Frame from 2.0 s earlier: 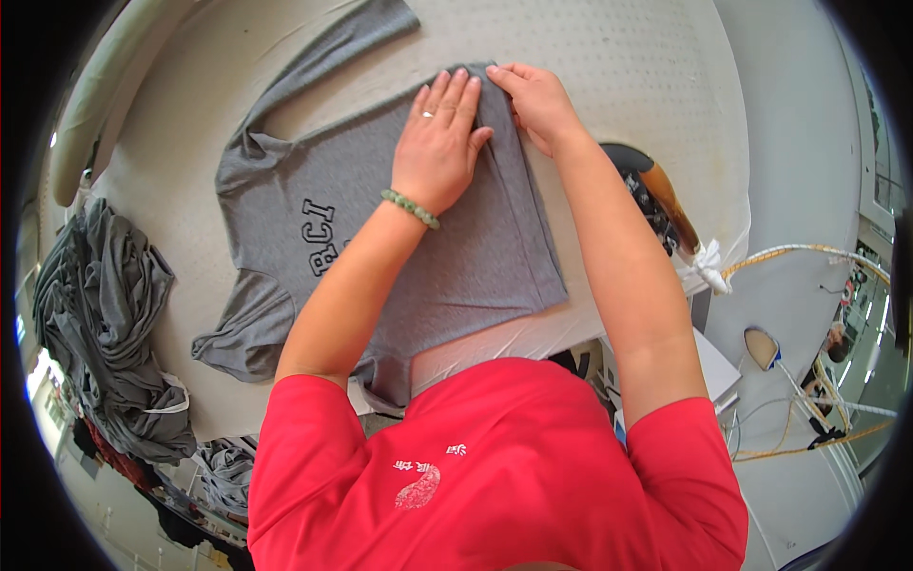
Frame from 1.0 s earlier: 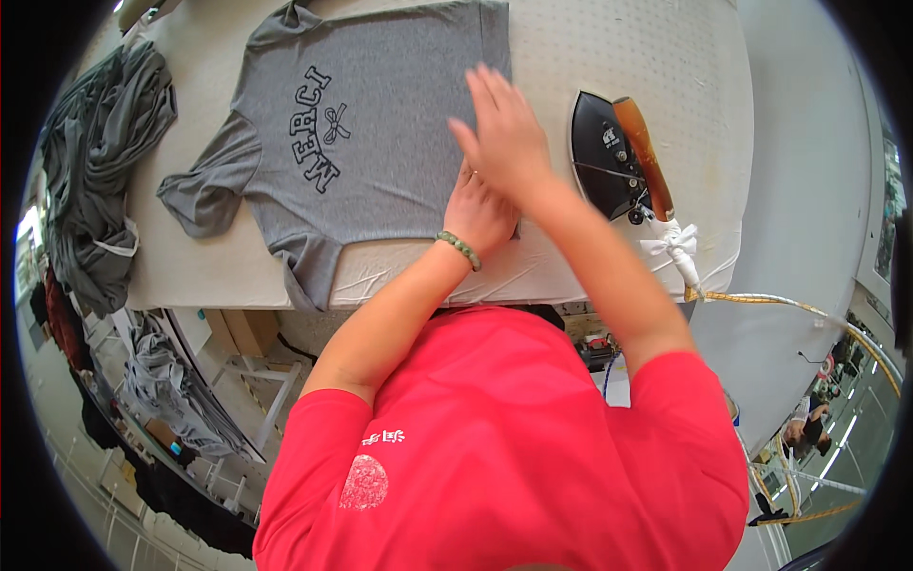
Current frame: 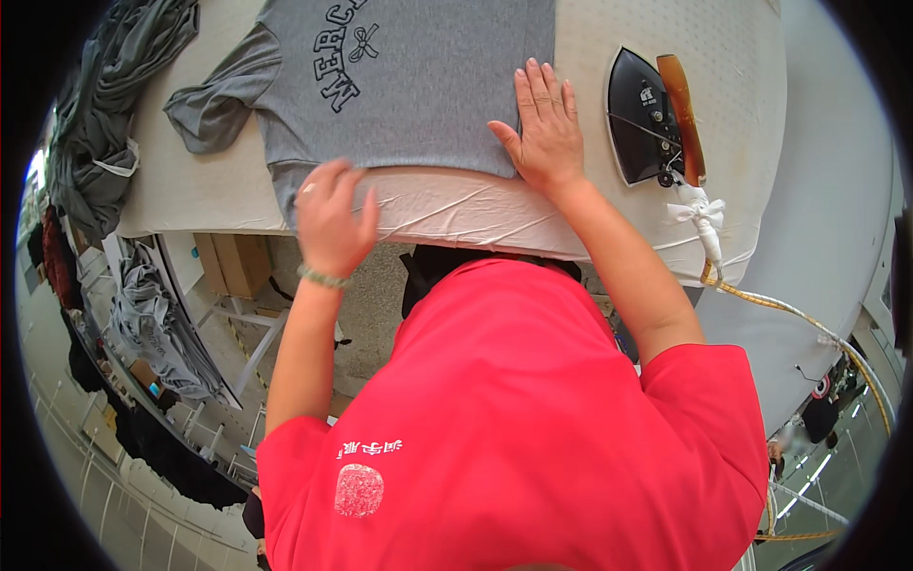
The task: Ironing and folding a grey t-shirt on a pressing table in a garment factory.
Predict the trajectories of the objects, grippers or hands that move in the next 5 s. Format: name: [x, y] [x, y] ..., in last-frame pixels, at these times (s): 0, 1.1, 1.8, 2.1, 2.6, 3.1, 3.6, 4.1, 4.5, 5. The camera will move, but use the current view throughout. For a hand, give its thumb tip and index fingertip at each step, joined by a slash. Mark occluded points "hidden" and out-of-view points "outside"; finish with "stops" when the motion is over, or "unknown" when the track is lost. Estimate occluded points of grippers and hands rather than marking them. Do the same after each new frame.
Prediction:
grey MERCI hooded shirt: [382, 54] [374, 57] [375, 59] [383, 49] [359, 60] [301, 80] [305, 82] [313, 73] [331, 59] [355, 56]
left hand: [365, 191]/[363, 167] [523, 124]/[520, 85] [533, 132]/[527, 91] [547, 178]/[541, 134] [271, 164]/[275, 174] [291, 167]/[293, 174] [289, 169]/[290, 176] [282, 170]/[274, 162] [281, 169]/[262, 119] [284, 178]/[282, 159]
right hand: [491, 124]/[518, 74] [523, 128]/[519, 132] [527, 130]/[538, 104] [485, 41]/outside [424, 93]/[414, 71] [230, 87]/[222, 88] [274, 96]/[274, 92] [257, 110]/[250, 107] [277, 145]/[254, 115] [372, 161]/[364, 141]

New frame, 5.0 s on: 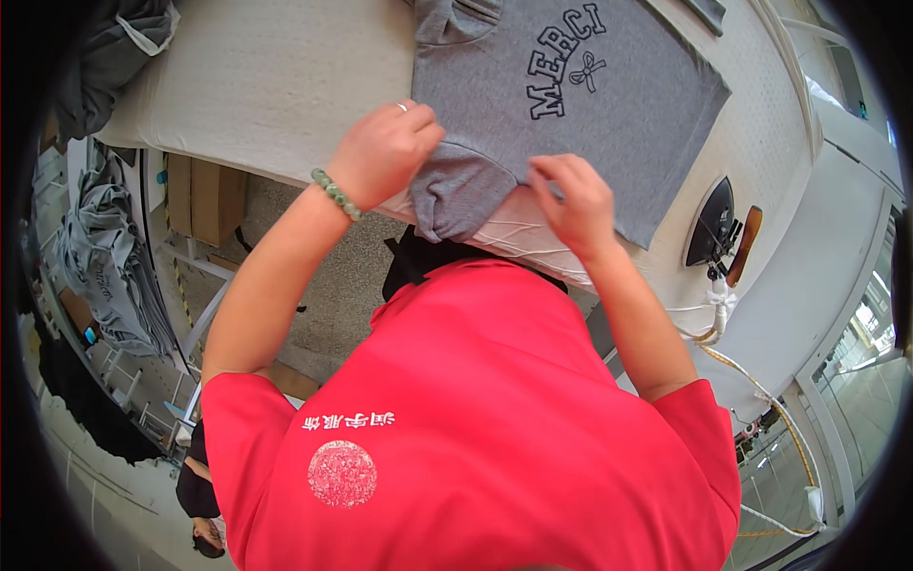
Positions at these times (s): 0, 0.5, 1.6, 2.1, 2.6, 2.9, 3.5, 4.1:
left hand: [425, 146]/[433, 122] [428, 134]/[423, 131] [424, 131]/[405, 129] [425, 128]/[405, 115] [414, 213]/[403, 214] [407, 141]/[394, 148] outside outside
right hand: [536, 178]/[540, 156] [514, 175]/[521, 172] [440, 122]/[432, 78] [430, 121]/[420, 61] unknown

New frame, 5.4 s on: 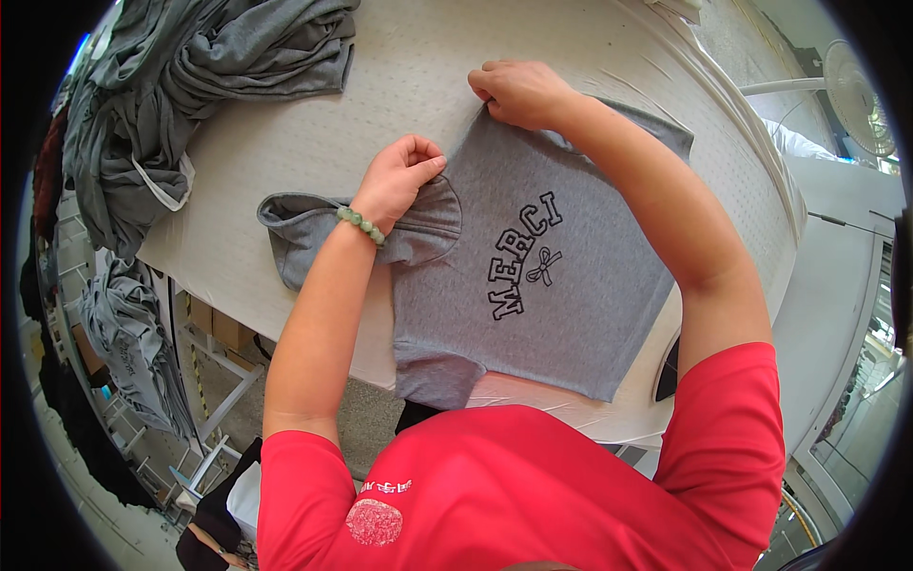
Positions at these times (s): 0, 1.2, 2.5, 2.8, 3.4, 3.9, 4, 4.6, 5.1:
black steam iron with wooden handle: [668, 371] [668, 371] [668, 371] [668, 371] [668, 371] [668, 371] [668, 371] [694, 352] [526, 141]
left hand: [446, 162]/[439, 157] [447, 138]/[474, 118] [458, 131]/[489, 105] [461, 132]/[487, 108] [463, 132]/[493, 110] [451, 130]/[488, 102] [447, 137]/[490, 105] [440, 136]/[481, 103] [450, 136]/[466, 121]
right hand: [499, 101]/[492, 96] [574, 127]/[568, 94] [559, 93]/[556, 64] [547, 89]/[534, 58] [543, 94]/[541, 64] [504, 180]/[523, 140] [552, 231]/[562, 195] [707, 345]/[711, 356] [533, 112]/[567, 125]

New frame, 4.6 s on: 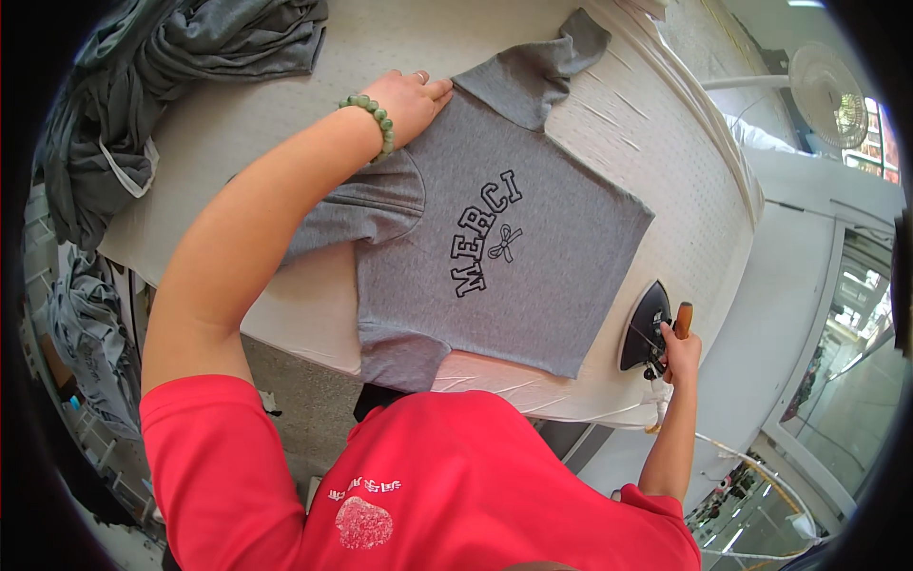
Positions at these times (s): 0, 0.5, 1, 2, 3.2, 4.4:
grey MERCI hooded shirt: [505, 240] [511, 244] [502, 245] [512, 266] [493, 225] [509, 281]
black steam iron with wooden handle: [655, 330] [470, 126] [373, 179] [275, 491] [438, 430] [579, 412]
left hand: [405, 119]/[447, 87] [415, 117]/[432, 104] [375, 289]/[381, 260] [395, 384]/[387, 381] [367, 294]/[354, 297] [349, 345]/[339, 335]
right hand: [667, 322]/[671, 333] [499, 96]/[531, 109] [429, 117]/[469, 113] [372, 282]/[391, 260] [488, 266]/[497, 245] [588, 381]/[589, 357]

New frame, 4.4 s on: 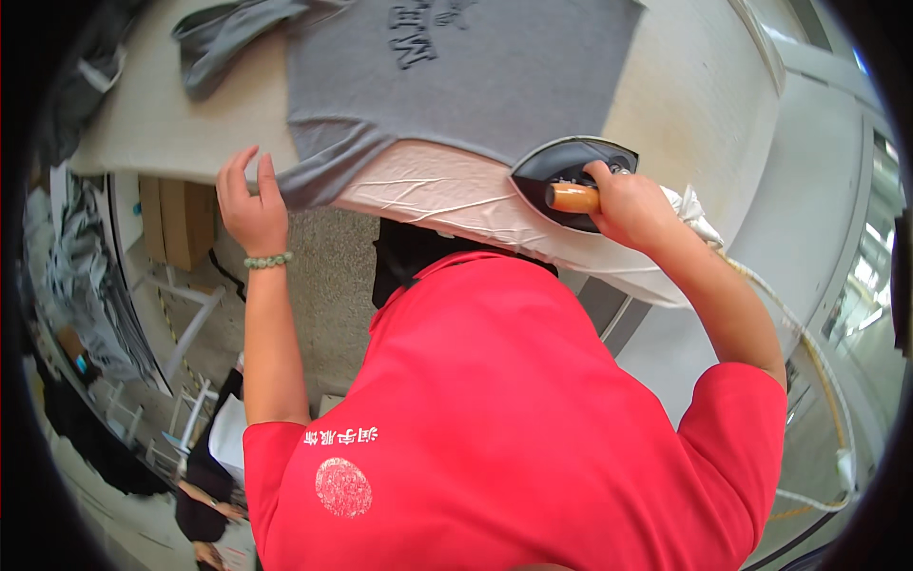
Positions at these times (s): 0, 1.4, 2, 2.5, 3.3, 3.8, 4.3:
grey MERCI hooded shirt: [464, 50] [477, 22] [468, 19] [464, 32] [462, 29] [470, 17] [455, 18]
black steam iron with wooden handle: [573, 183] [613, 55] outside [647, 40] [605, 148] [450, 26] outside
left hand: [278, 149]/[269, 142] outside outside outside outside outside outside
right hand: [596, 204]/[593, 172] [625, 75]/[638, 57] outside [660, 27]/[664, 56] [611, 154]/[636, 151] [446, 54]/[467, 36] outside

